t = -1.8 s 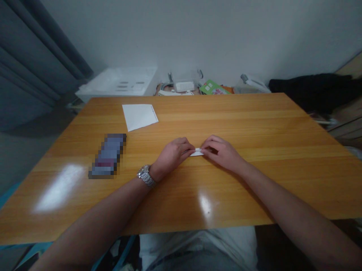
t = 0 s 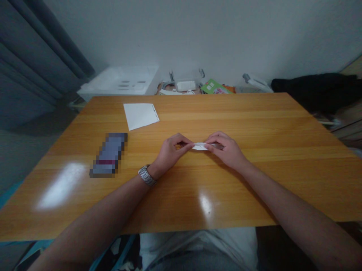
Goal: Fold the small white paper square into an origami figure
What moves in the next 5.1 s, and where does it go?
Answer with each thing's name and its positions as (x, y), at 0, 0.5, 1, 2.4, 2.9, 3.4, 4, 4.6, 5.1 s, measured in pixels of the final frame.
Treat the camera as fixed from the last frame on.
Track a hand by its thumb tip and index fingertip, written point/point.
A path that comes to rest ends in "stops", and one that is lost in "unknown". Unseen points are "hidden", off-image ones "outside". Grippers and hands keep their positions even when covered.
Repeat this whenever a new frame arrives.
left hand: (193, 145)/(191, 146) (189, 139)/(189, 140) (193, 144)/(190, 144) (182, 134)/(183, 137) (197, 149)/(196, 149) (195, 149)/(195, 147) (194, 149)/(197, 146) (195, 153)/(196, 151) (193, 151)/(194, 150)
right hand: (206, 145)/(204, 145) (208, 142)/(209, 143) (205, 146)/(205, 145) (208, 143)/(208, 143) (203, 150)/(201, 150) (205, 148)/(204, 149) (206, 147)/(206, 148) (204, 148)/(203, 149) (203, 152)/(201, 150)

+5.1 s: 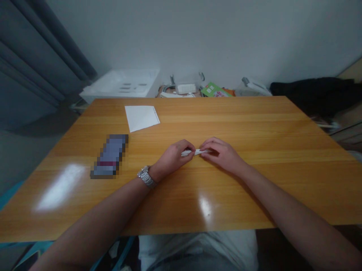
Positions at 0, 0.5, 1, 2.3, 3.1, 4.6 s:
left hand: (193, 153)/(194, 152) (194, 151)/(193, 151) (196, 152)/(193, 152) (195, 160)/(197, 156) (199, 168)/(201, 155) (198, 167)/(201, 156)
right hand: (203, 154)/(201, 153) (202, 151)/(202, 151) (201, 151)/(201, 152) (203, 154)/(199, 152) (207, 155)/(200, 146) (207, 151)/(199, 141)

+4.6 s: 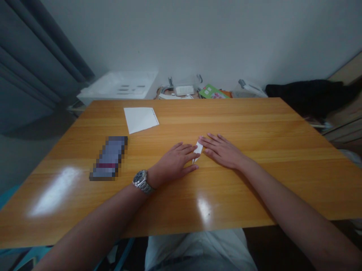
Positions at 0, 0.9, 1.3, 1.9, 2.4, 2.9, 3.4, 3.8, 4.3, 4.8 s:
left hand: (198, 167)/(200, 156) (197, 165)/(199, 155) (195, 160)/(197, 155) (193, 153)/(193, 153) (194, 146)/(192, 148) (195, 146)/(192, 148) (192, 142)/(193, 148) (189, 140)/(191, 145) (192, 142)/(191, 145) (188, 139)/(189, 144)
right hand: (206, 152)/(198, 142) (204, 154)/(196, 147) (204, 154)/(200, 153) (203, 153)/(202, 153) (201, 155)/(201, 157) (198, 153)/(198, 157) stops

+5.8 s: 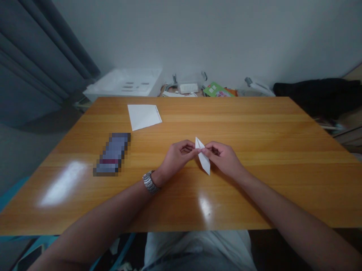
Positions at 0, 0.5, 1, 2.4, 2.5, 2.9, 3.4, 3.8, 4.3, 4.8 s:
left hand: (203, 151)/(198, 151) (202, 152)/(198, 154) (199, 152)/(194, 147) (197, 164)/(202, 153) (196, 163)/(201, 153) (195, 161)/(199, 152) stops
right hand: (202, 150)/(201, 154) (201, 151)/(200, 154) (201, 148)/(202, 151) (205, 151)/(199, 145) (205, 151)/(200, 145) (206, 151)/(201, 150) (205, 157)/(198, 157) (205, 158)/(198, 158) (205, 157)/(198, 156) (204, 155)/(200, 154)

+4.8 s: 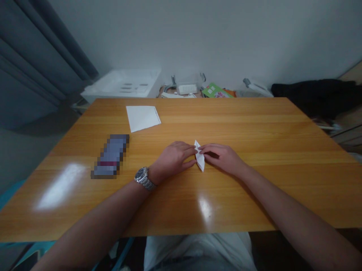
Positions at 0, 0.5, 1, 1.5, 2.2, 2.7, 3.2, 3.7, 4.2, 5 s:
small white folded origami paper: (200, 156) (200, 156) (199, 156) (200, 157) (199, 157) (199, 157) (198, 155) (197, 154) (194, 150) (197, 150)
left hand: (197, 161)/(200, 153) (199, 160)/(200, 155) (197, 157)/(197, 156) (198, 155)/(197, 154) (197, 154)/(196, 154) (196, 153)/(195, 152) (196, 152)/(195, 150) (196, 152)/(197, 148) (195, 153)/(195, 148) (195, 155)/(197, 154)

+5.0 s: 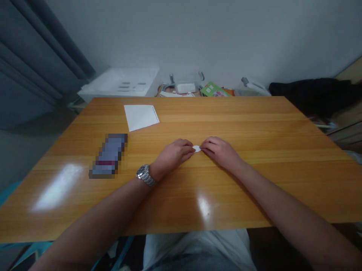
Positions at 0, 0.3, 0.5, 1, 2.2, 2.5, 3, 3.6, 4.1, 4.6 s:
left hand: (194, 154)/(196, 153) (194, 158)/(199, 152) (194, 159)/(201, 150) (194, 163)/(199, 152) (196, 164)/(199, 152) (195, 165)/(199, 153) (196, 164)/(200, 153) (194, 160)/(199, 152) (195, 154)/(195, 153) (195, 154)/(194, 153)
right hand: (202, 149)/(200, 152) (204, 148)/(202, 150) (206, 146)/(204, 148) (207, 148)/(204, 148) (199, 163)/(196, 144) (204, 157)/(202, 140) (210, 145)/(206, 134) (201, 151)/(197, 151) stops

